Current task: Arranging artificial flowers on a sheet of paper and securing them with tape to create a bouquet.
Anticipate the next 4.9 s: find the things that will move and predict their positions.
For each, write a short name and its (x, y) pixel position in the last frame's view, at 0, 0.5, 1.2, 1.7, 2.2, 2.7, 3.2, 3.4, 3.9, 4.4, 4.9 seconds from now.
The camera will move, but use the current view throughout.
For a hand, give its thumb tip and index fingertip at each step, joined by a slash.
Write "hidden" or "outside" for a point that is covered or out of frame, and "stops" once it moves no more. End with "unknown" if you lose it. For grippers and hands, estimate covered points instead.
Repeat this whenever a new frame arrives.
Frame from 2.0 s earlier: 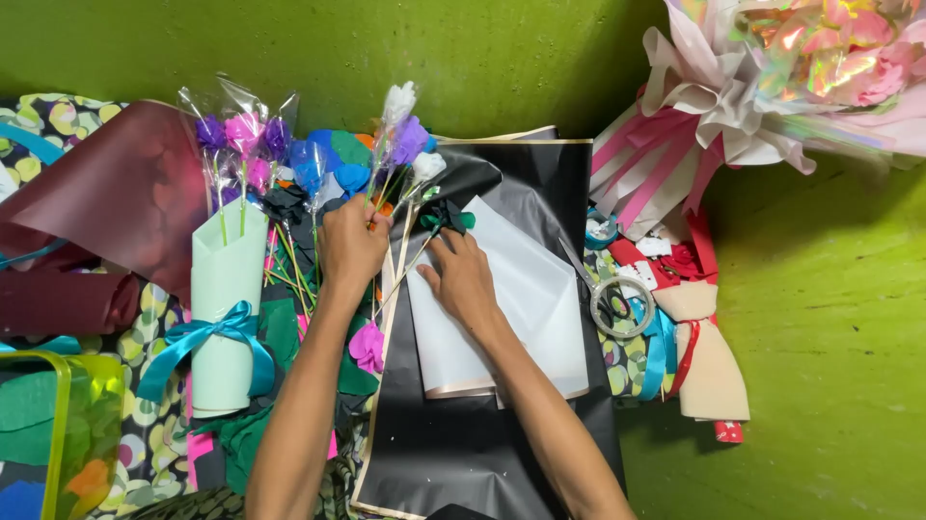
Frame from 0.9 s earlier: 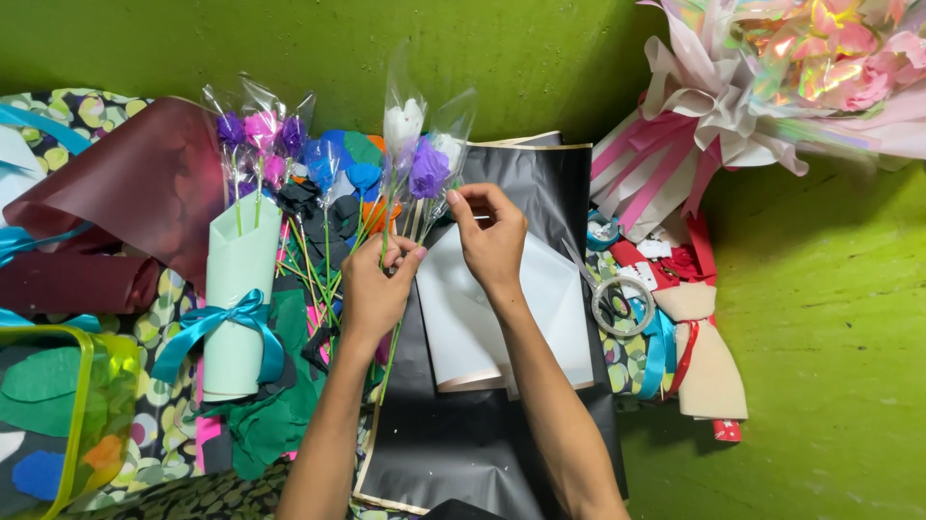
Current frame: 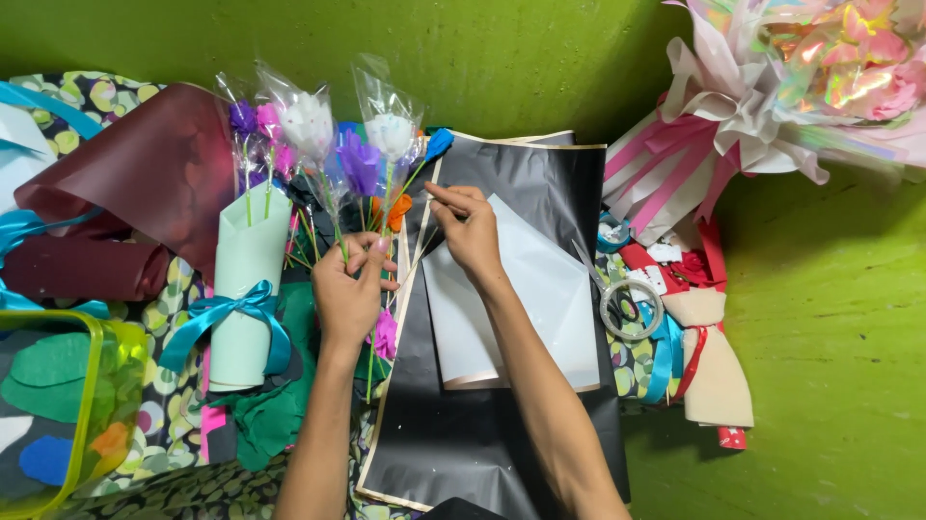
white flower in clear sleeve: (333, 217) (351, 221) (343, 226) (355, 226) (451, 248) (497, 262) (507, 273) (498, 272) stops
white flower in clear sleeve: (385, 224) (400, 225) (414, 240) (409, 239) (511, 260) (547, 269) (532, 271) (525, 269) (513, 249) (514, 254) (507, 260)
lavender paper flower on stick: (362, 195) (378, 195) (406, 167) (381, 207) stops
left hand: (379, 238)/(357, 283) (396, 240)/(367, 284) (392, 245)/(361, 293) (398, 250)/(371, 293) (455, 260)/(455, 286) (510, 266)/(513, 273) (503, 281)/(501, 268) (501, 327)/(493, 305) (504, 343)/(504, 321) (506, 326)/(499, 320) (495, 320)/(491, 313)
right hand: (435, 205)/(433, 183) (438, 179)/(432, 166) (417, 170)/(423, 176) (395, 178)/(407, 173) (519, 231)/(517, 234) (542, 231)/(549, 227) (530, 316)/(539, 301) (523, 309)/(532, 298) (511, 283)/(521, 273) (515, 289)/(517, 285) (503, 300)/(511, 293)

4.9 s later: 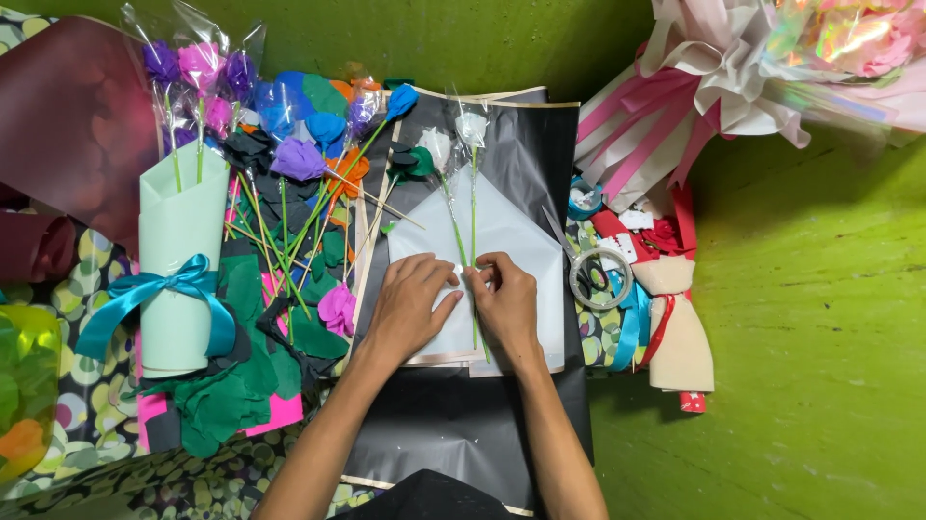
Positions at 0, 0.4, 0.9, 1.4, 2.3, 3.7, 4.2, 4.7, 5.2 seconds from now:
blue flower in clear sleeve: (284, 195) (284, 195) (284, 195) (284, 195) (272, 153) (474, 217) stops
left hand: (459, 293)/(456, 285) (470, 272)/(460, 263) (469, 269)/(459, 261) (444, 250)/(437, 240) (272, 162)/(262, 157) (465, 263)/(457, 246) (464, 264)/(457, 246) (473, 295)/(468, 257) (471, 292)/(465, 259)
right hand: (469, 271)/(478, 264) (479, 287)/(486, 277) (476, 286)/(482, 277) (485, 279)/(491, 272) (476, 281)/(481, 276) (475, 268)/(478, 271) (480, 267)/(493, 252) (473, 261)/(480, 253) (472, 273)/(478, 259)

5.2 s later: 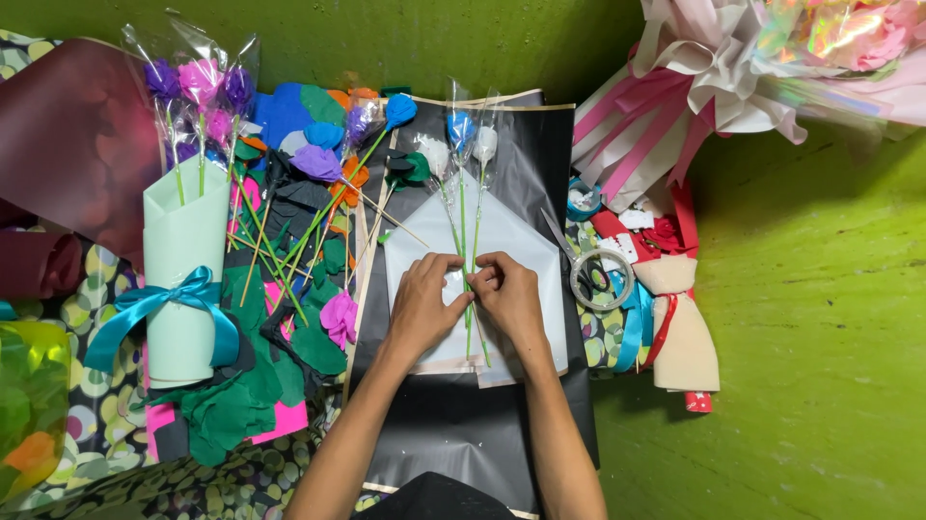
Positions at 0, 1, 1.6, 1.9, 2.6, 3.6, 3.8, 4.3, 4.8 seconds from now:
roll of clear tape: (600, 279) (600, 279) (591, 270) (510, 277) (558, 283) (545, 309) (548, 312) (530, 295) (500, 272)
small white paper scrap: (618, 247) (618, 247) (595, 236) (497, 237) (442, 257) stops
left hand: (469, 297)/(462, 264) (461, 278)/(459, 263) (455, 269)/(459, 264) (494, 273)/(502, 251) (545, 248)/(544, 235) (502, 292)/(501, 297) (498, 292)/(507, 292) (514, 322)/(533, 321) (476, 303)/(500, 292)
right hand: (470, 279)/(476, 264) (522, 268)/(524, 268) (581, 295)/(585, 291) (515, 316)/(514, 310) (557, 318)/(556, 315) (567, 300)/(554, 304) (574, 300)/(562, 304) (549, 269)/(552, 278) (521, 252)/(520, 260)

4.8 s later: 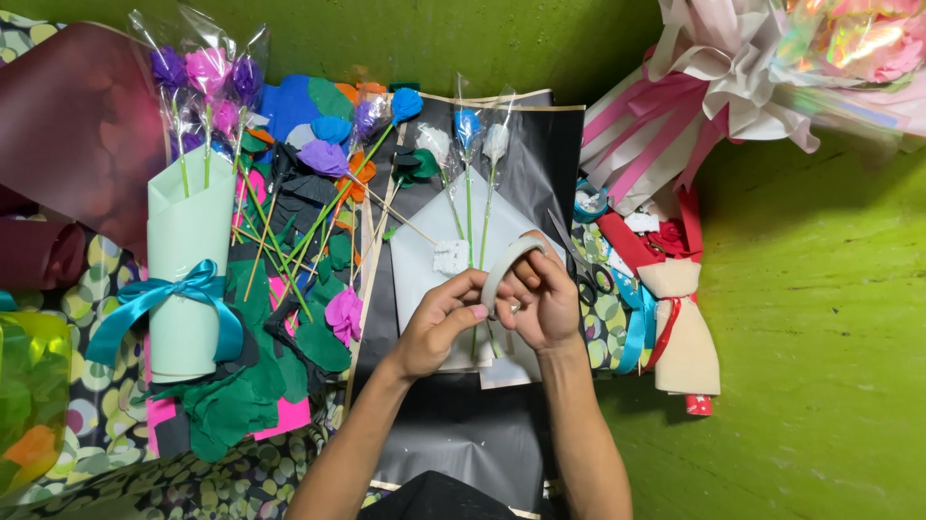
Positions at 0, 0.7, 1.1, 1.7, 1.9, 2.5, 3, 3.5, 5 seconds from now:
roll of clear tape: (511, 274) (506, 302) (500, 310) (495, 306) (494, 305) (495, 318) (498, 309) (487, 313) (492, 333)
left hand: (487, 305)/(512, 294) (478, 320)/(499, 340) (473, 322)/(490, 344) (470, 348)/(504, 341) (469, 338)/(494, 343) (483, 336)/(502, 356) (476, 345)/(497, 352) (473, 331)/(494, 351) (475, 343)/(481, 366)
right hand: (531, 254)/(529, 262) (521, 287)/(541, 247) (509, 301)/(523, 272) (515, 302)/(519, 264) (543, 250)/(495, 263) (510, 259)/(511, 250) (535, 245)/(502, 285) (512, 262)/(506, 252) (501, 286)/(514, 327)

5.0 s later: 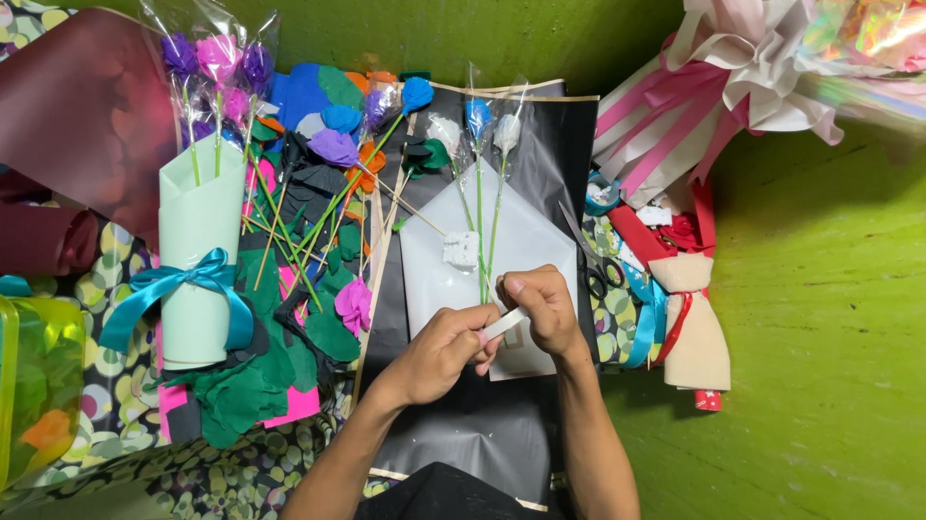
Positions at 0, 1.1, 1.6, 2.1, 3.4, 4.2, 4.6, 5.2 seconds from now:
roll of clear tape: (502, 325) (505, 313) (510, 321) (488, 296) (549, 308) (540, 308) stops
left hand: (486, 336)/(492, 358) (489, 339)/(520, 336) (486, 329)/(496, 319) (444, 277)/(447, 281) (460, 304)/(454, 302) (453, 303)/(452, 306) (464, 306)/(474, 309) (464, 319)/(479, 307)
right hand: (511, 279)/(524, 320) (512, 265)/(526, 304) (499, 264)/(515, 297) (536, 378)/(513, 291) (523, 299)/(551, 306) (510, 302)/(543, 288) (508, 301)/(539, 273) (513, 311)/(561, 284)

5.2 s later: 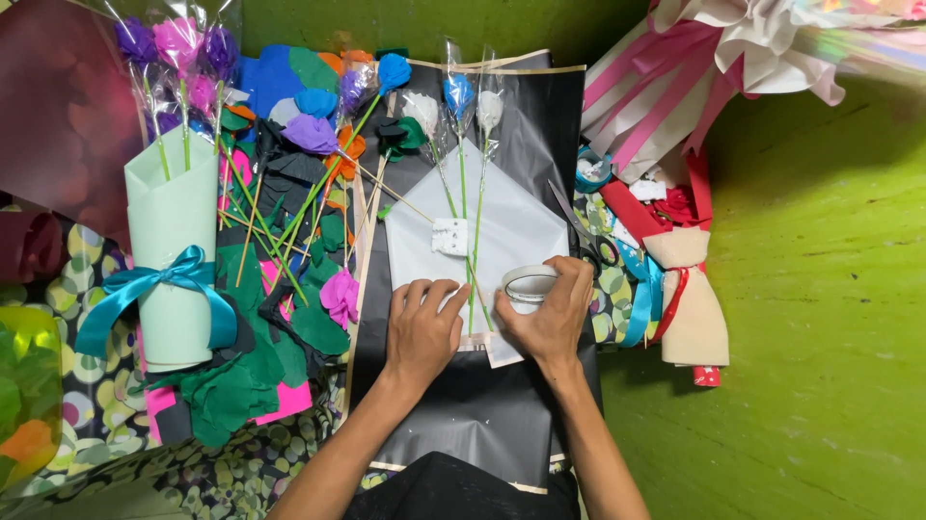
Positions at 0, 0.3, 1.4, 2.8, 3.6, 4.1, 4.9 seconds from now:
roll of clear tape: (530, 285) (529, 286) (528, 289) (529, 290) (529, 283) (533, 282) (549, 286)
left hand: (453, 305)/(467, 293) (452, 309)/(466, 291) (489, 316)/(482, 293) (497, 329)/(474, 294) (495, 327)/(484, 295) (499, 328)/(497, 289) (507, 330)/(493, 292)
right hand: (503, 295)/(550, 265) (501, 293)/(546, 266) (502, 294)/(546, 274) (500, 296)/(545, 275) (495, 288)/(545, 269) (506, 285)/(543, 270) (524, 272)/(551, 278)

